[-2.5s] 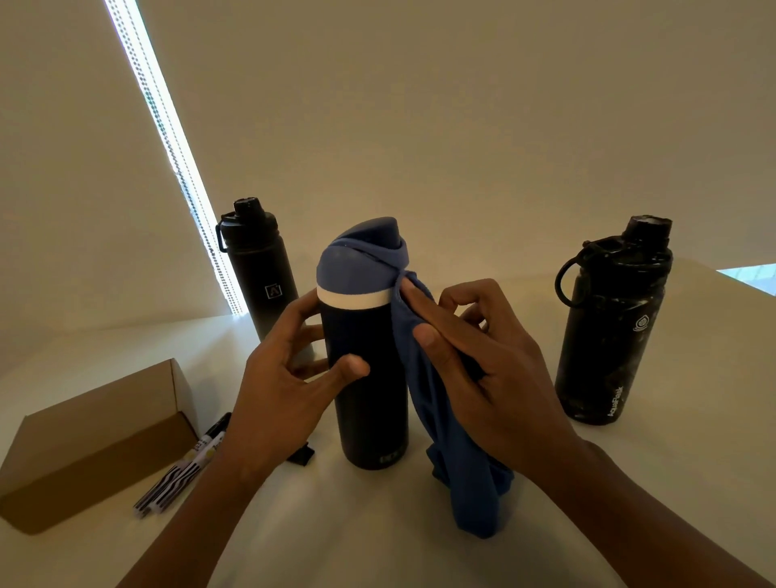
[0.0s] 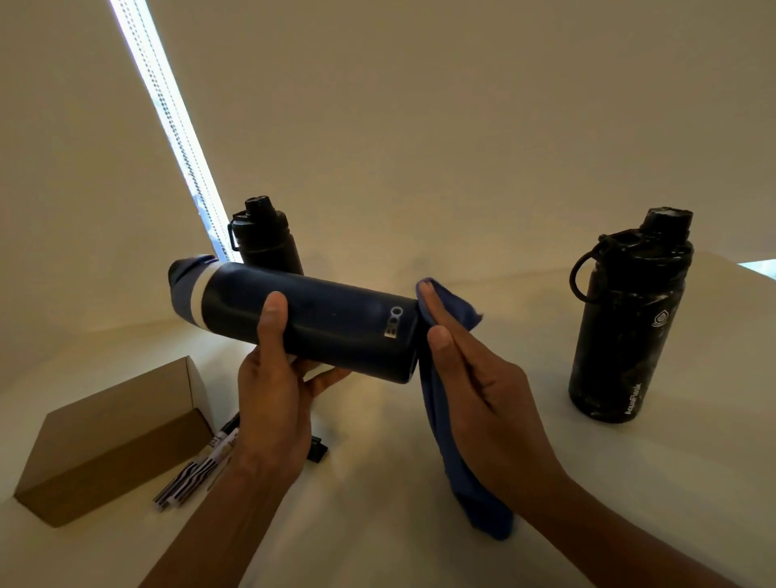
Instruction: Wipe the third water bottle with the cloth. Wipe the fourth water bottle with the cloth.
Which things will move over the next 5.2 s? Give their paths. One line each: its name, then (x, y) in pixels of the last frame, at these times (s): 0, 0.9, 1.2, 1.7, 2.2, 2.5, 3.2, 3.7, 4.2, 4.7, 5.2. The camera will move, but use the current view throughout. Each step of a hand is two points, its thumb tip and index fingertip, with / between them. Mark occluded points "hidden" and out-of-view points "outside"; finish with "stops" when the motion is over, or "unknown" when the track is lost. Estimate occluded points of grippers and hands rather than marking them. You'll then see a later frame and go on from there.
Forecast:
navy bottle with blue lid and white band: (297, 318) (215, 291) (282, 310) (357, 287) (360, 276) (353, 278) (335, 284) stops
blue cloth: (451, 430) (417, 447) (446, 437) (467, 462) (482, 470) (476, 466) (464, 494) stops
black AquaFlask bottle with colorful letters: (628, 321) (628, 321) (628, 321) (628, 321) (628, 321) (628, 321) (628, 321) (628, 321) (507, 250) (392, 316) (367, 332)
left hand: (277, 313)/(296, 309) (266, 300)/(262, 283) (358, 337)/(321, 305) (383, 304)/(341, 275) (377, 288)/(340, 264) (380, 325)/(333, 285) (397, 370)/(394, 352) (419, 385)/(418, 364) (389, 357)/(386, 336) (351, 339)/(349, 316) (370, 355)/(354, 327)
right hand: (450, 349)/(424, 338) (435, 363)/(431, 352) (452, 345)/(454, 342) (433, 355)/(431, 371) (437, 372)/(437, 372) (439, 367)/(442, 370) (496, 383)/(502, 379) (593, 369)/(689, 326) (467, 327)/(505, 283) (394, 398)/(425, 329) (383, 414)/(407, 342)

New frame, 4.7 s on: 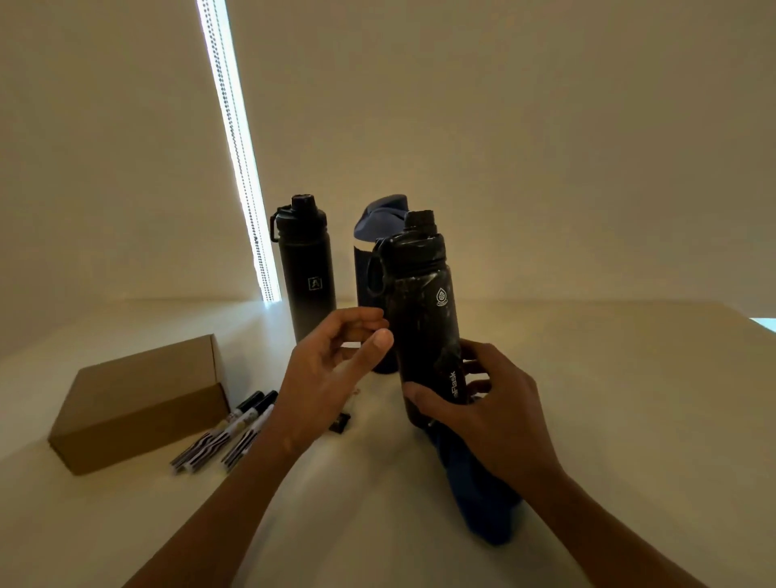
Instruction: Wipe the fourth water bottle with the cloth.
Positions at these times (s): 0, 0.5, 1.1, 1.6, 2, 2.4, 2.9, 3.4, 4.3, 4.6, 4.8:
blue cloth: (478, 487) (478, 487) (478, 487) (479, 447) (500, 398) (490, 394) (469, 396) (426, 384) (372, 381) hidden (429, 333)
black AquaFlask bottle with colorful letters: (421, 321) (395, 333) (341, 310) (343, 312) (342, 312) (345, 314) (357, 322) (360, 321) (349, 317) (390, 352) (388, 351)
left hand: (382, 337)/(379, 316) (396, 355)/(380, 327) (334, 320)/(337, 308) (335, 321)/(338, 309) (336, 319)/(342, 307) (337, 322)/(340, 308) (344, 324)/(353, 319) (341, 318)/(358, 319) (330, 305)/(370, 319) (378, 333)/(401, 355) (381, 338)/(399, 354)
right hand: (415, 397)/(448, 338) (403, 410)/(430, 347) (490, 378)/(506, 391) (484, 371)/(494, 382) (557, 298)/(568, 311) (570, 295)/(553, 300) (486, 344)/(487, 368) (430, 385)/(447, 349) (387, 431)/(405, 339) (444, 357)/(483, 275) (426, 341)/(471, 280)

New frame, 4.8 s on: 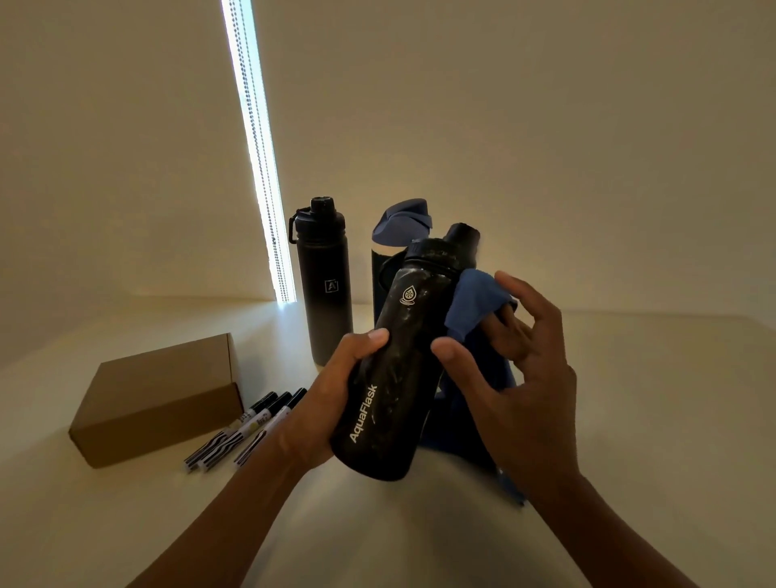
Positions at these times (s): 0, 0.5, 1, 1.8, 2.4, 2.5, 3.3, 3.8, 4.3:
blue cloth: (473, 358) (471, 428) (480, 443) (484, 441) (427, 381) (424, 361) (452, 369) (398, 429) (420, 372)
black AquaFlask bottle with colorful letters: (404, 358) (387, 339) (384, 336) (384, 337) (387, 340) (389, 341) (400, 356) (357, 320) (383, 357)
left hand: (398, 345)/(414, 361) (367, 327)/(395, 342) (366, 325)/(386, 338) (365, 329)/(389, 337) (373, 323)/(393, 340) (374, 323)/(397, 340) (389, 338)/(413, 357) (330, 305)/(375, 320) (357, 320)/(393, 335)
right hand: (445, 350)/(491, 288) (477, 375)/(469, 379) (486, 408)/(533, 441) (500, 419)/(501, 422) (433, 374)/(429, 341) (421, 376)/(422, 329) (458, 367)/(456, 299) (413, 521)/(341, 415) (415, 427)/(418, 336)

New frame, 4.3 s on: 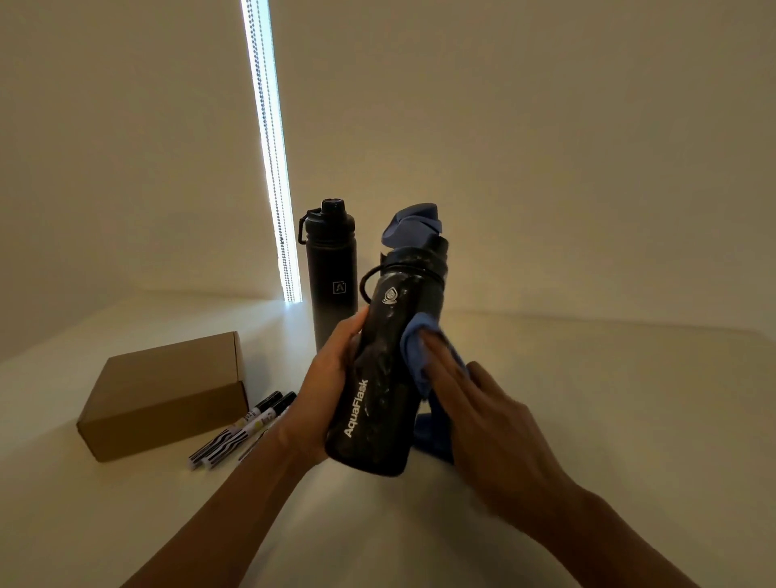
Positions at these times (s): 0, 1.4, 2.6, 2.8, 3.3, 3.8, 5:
blue cloth: (428, 376) (394, 396) (445, 381) (467, 399) (390, 422) (428, 386) (464, 409)
black AquaFlask bottle with colorful letters: (390, 360) (375, 350) (395, 370) (403, 379) (377, 346) (398, 363) (405, 379)
left hand: (366, 322)/(400, 338) (345, 308)/(382, 328) (375, 325)/(408, 344) (384, 333)/(414, 355) (358, 301)/(381, 318) (373, 320)/(403, 335) (404, 333)/(419, 350)
right hand: (421, 431)/(426, 340) (423, 490)/(389, 374) (440, 423)/(429, 333) (477, 380)/(450, 313) (429, 510)/(370, 400) (427, 443)/(423, 349) (474, 383)/(460, 321)

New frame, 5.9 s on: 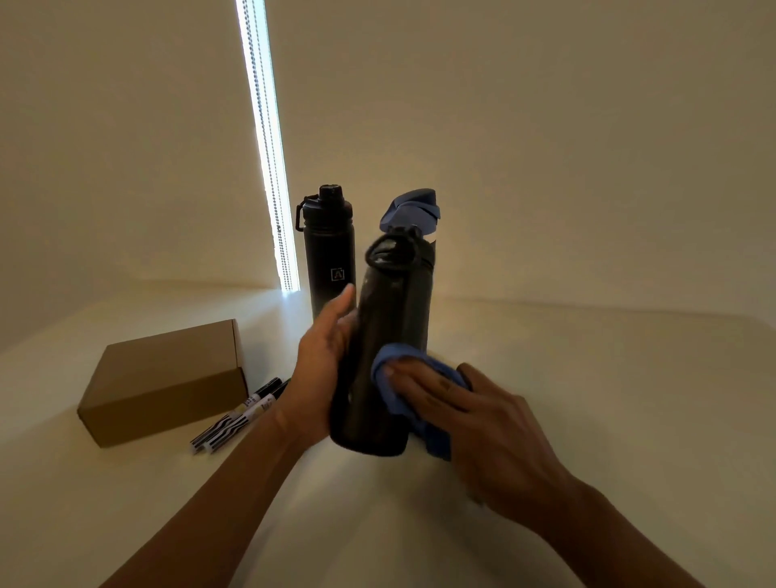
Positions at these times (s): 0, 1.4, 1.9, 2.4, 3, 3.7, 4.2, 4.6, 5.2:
blue cloth: (410, 388) (462, 385) (435, 376) (431, 388) (397, 401) (467, 396) (403, 404) (446, 399) (393, 421)
black AquaFlask bottle with colorful letters: (384, 346) (415, 368) (393, 357) (399, 357) (381, 346) (407, 377) (389, 355) (402, 364) (384, 336)
left hand: (350, 298)/(391, 315) (390, 321)/(420, 332) (372, 307)/(402, 318) (373, 309)/(405, 323) (363, 288)/(384, 301) (393, 322)/(418, 341) (370, 307)/(399, 315) (380, 316)/(412, 336) (359, 296)/(385, 299)
right hand: (424, 435)/(396, 365) (460, 381)/(453, 320) (451, 404)/(416, 348) (427, 431)/(417, 342) (431, 461)/(379, 389) (484, 363)/(470, 310) (419, 445)/(375, 399) (444, 411)/(427, 350) (434, 466)/(375, 412)

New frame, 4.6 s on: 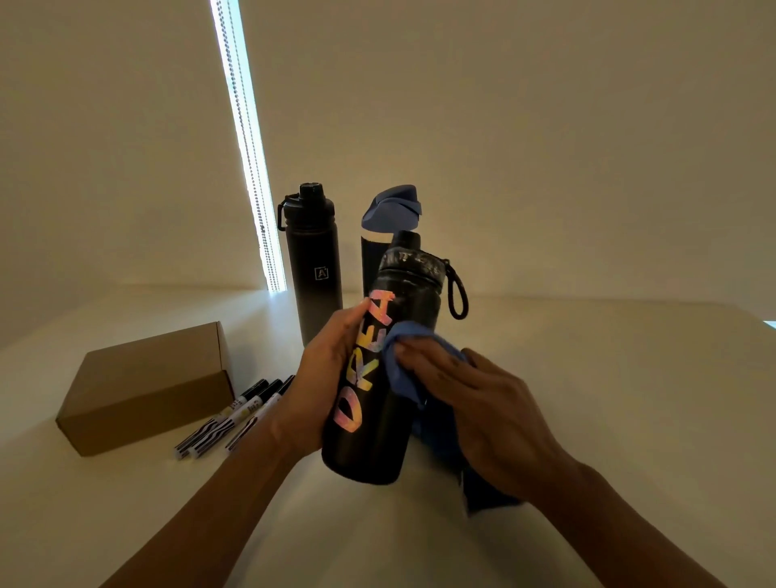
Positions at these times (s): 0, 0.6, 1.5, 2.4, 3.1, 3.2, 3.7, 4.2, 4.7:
blue cloth: (427, 394) (377, 419) (450, 395) (398, 397) (391, 397) (379, 416) (464, 391) (444, 395) (432, 439)
black AquaFlask bottle with colorful letters: (384, 361) (366, 333) (402, 355) (380, 334) (378, 339) (367, 328) (413, 367) (395, 351) (392, 335)
left hand: (361, 314)/(394, 333) (338, 294)/(366, 296) (393, 314)/(403, 306) (337, 297)/(385, 304) (360, 303)/(391, 317) (346, 292)/(380, 305) (386, 320)/(415, 319) (375, 313)/(406, 315) (370, 313)/(389, 298)
right hand: (426, 406)/(406, 346) (420, 461)/(357, 410) (459, 382)/(428, 329) (428, 429)/(383, 372) (412, 432)/(369, 385) (415, 449)/(359, 405) (475, 358)/(449, 300) (440, 383)/(411, 346) (452, 422)/(396, 423)

